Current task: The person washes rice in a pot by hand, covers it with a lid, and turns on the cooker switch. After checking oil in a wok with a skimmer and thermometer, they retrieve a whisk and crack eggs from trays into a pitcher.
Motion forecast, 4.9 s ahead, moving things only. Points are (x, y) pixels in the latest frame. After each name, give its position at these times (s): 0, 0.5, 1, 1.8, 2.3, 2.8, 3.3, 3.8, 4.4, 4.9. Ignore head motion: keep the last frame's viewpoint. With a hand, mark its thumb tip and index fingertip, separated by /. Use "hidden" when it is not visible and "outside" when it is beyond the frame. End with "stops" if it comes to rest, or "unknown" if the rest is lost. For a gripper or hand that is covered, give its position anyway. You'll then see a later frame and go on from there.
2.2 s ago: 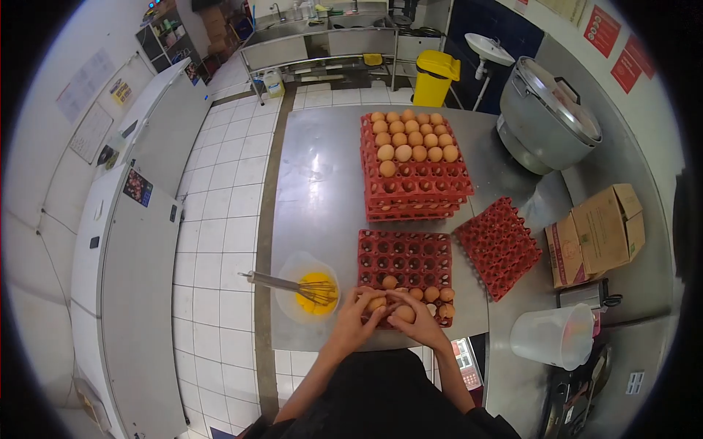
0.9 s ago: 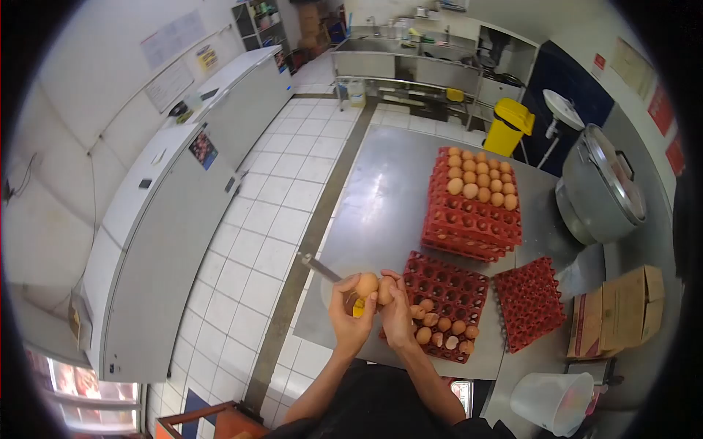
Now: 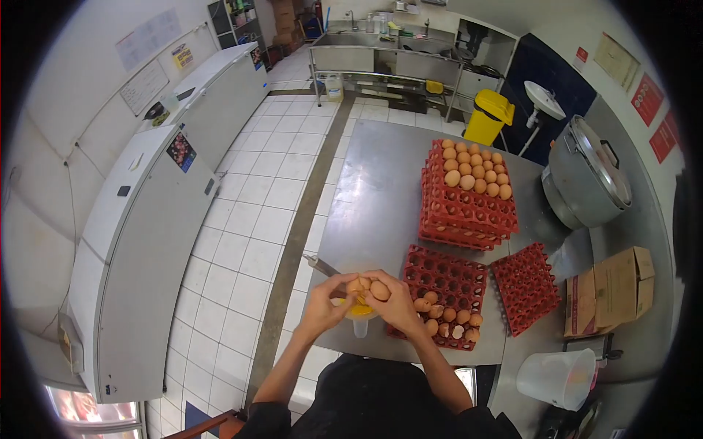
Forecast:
brown egg: (379, 290) (408, 295) (478, 321) (432, 283) (389, 287) (385, 291) (447, 297) (470, 321) (453, 288) (384, 289)
brown egg: (357, 288) (384, 287) (409, 289) stops
brown egg: (451, 178) (451, 178) (451, 178) (418, 272) (364, 284) (361, 280) (430, 287) (424, 289) stops
pale brown egg: (467, 182) (467, 182) (467, 182) (467, 182) (467, 182) (467, 182) (467, 182) (467, 180) (419, 231) (361, 287)
left hand: (355, 294)/(356, 275) (397, 296)/(396, 275) (462, 239)/(458, 223) (428, 278)/(410, 261) (367, 288)/(361, 271) (357, 290)/(368, 261) (438, 291)/(434, 273) (475, 193)/(479, 184) (451, 239)/(433, 220) (368, 291)/(348, 282)
right hand: (368, 291)/(366, 274) (401, 295)/(404, 280) (479, 312)/(480, 313) (451, 276)/(440, 269) (379, 291)/(376, 273) (378, 292)/(373, 271) (439, 297)/(445, 283) (468, 318)/(474, 314) (473, 284)/(462, 273) (395, 284)/(381, 272)

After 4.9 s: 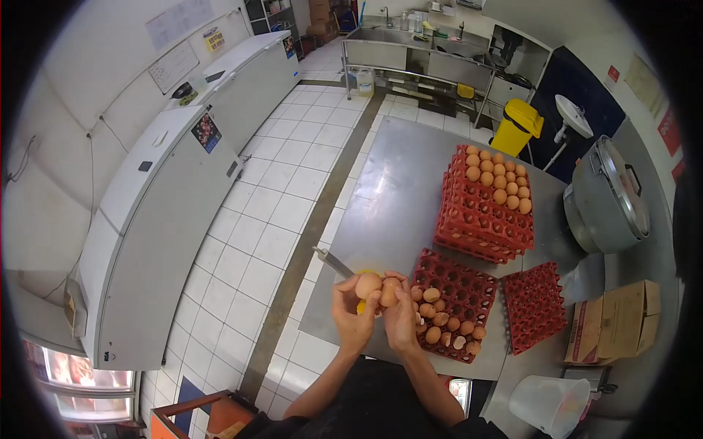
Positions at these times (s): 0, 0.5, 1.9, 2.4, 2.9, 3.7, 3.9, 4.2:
brown egg: (390, 291) (383, 287) (430, 295) (446, 303) (458, 309) stops
pale brown egg: (368, 285) (359, 290) (409, 302) (423, 327) (421, 334) (380, 281) (372, 284) (356, 291)
brown egg: (500, 196) (500, 196) (500, 196) (500, 196) (501, 196) (404, 290) (395, 292) (383, 289)
left hand: (373, 291)/(354, 279) (371, 295)/(370, 272) (425, 302)/(433, 284) (444, 327)/(446, 311) (443, 335)/(436, 321) (395, 289)/(386, 267) (387, 291)/(378, 271) (368, 290)/(359, 267)
right hand: (401, 287)/(389, 274) (388, 282)/(381, 273) (436, 303)/(442, 280) (457, 307)/(465, 290) (496, 197)/(504, 184) (415, 285)/(401, 275) (406, 286)/(394, 276) (392, 281)/(384, 277)

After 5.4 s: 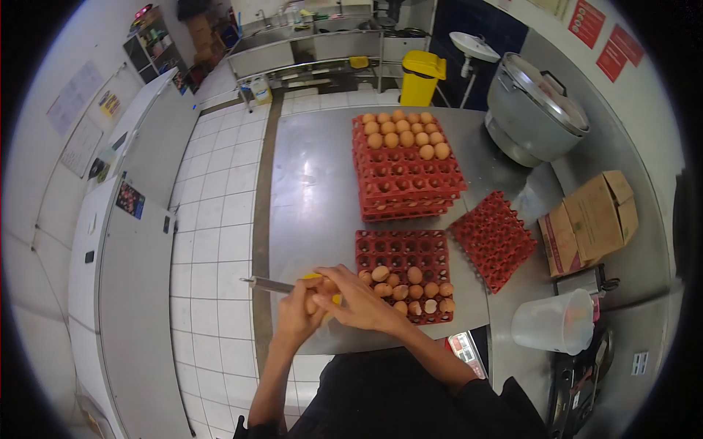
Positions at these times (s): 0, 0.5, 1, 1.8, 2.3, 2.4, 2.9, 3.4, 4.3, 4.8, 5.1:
pale brown egg: (312, 303) (390, 292) (377, 309) (334, 291) (314, 290) (310, 288) (318, 289) (404, 277) stops
brown egg: (328, 285) (443, 270) (431, 274) stops
brown egg: (442, 150) (442, 150) (442, 150) (346, 288) (330, 291) (328, 290) (346, 293) (453, 291) (355, 281) (322, 292) (310, 292)
brown egg: (427, 151) (427, 151) (427, 151) (427, 151) (427, 151) (427, 151) (427, 151) (427, 151) (331, 281) (297, 306) (289, 306)
left hand: (329, 299)/(320, 280) (430, 285)/(427, 271) (398, 315)/(391, 307) (332, 295)/(315, 278) (304, 298)/(301, 283) (301, 298)/(297, 282) (328, 298)/(322, 279) (431, 190)/(431, 180) (334, 286)/(312, 277) (308, 308)/(291, 286) (300, 307)/(294, 284)
right hand: (329, 297)/(323, 270) (441, 259)/(446, 245) (438, 155)/(448, 136) (352, 282)/(344, 272) (310, 301)/(305, 281) (310, 299)/(304, 278) (333, 301)/(329, 279) (444, 291)/(449, 280) (365, 275)/(350, 263) (319, 300)/(316, 278) (311, 306)/(298, 278)

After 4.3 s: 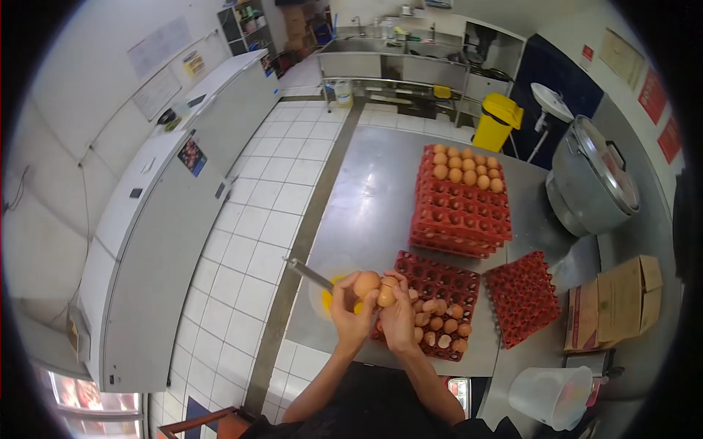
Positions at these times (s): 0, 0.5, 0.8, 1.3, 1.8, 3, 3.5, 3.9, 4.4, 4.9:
brown egg: (387, 291) (352, 293) (342, 290) (334, 289) (464, 309) stops
brown egg: (366, 284) (326, 297) (318, 295) (309, 288) (422, 332) (386, 323) (342, 287) (338, 290) (333, 288) (343, 291)
brown egg: (497, 185) (497, 185) (497, 185) (497, 185) (497, 185) (495, 182) (381, 283) (358, 291) (356, 292) (372, 299)
left hand: (367, 289)/(350, 275) (336, 302)/(328, 277) (329, 299)/(331, 276) (318, 293)/(321, 274) (435, 335)/(439, 314) (391, 327)/(390, 309) (354, 292)/(337, 268) (341, 294)/(332, 273) (336, 293)/(337, 274) (346, 300)/(353, 278)
right hand: (398, 287)/(388, 273) (349, 298)/(352, 278) (340, 301)/(337, 272) (337, 298)/(326, 267) (459, 314)/(473, 302) (492, 183)/(501, 166) (402, 272)/(383, 264) (367, 284)/(356, 276) (339, 295)/(342, 279) (356, 302)/(362, 279)

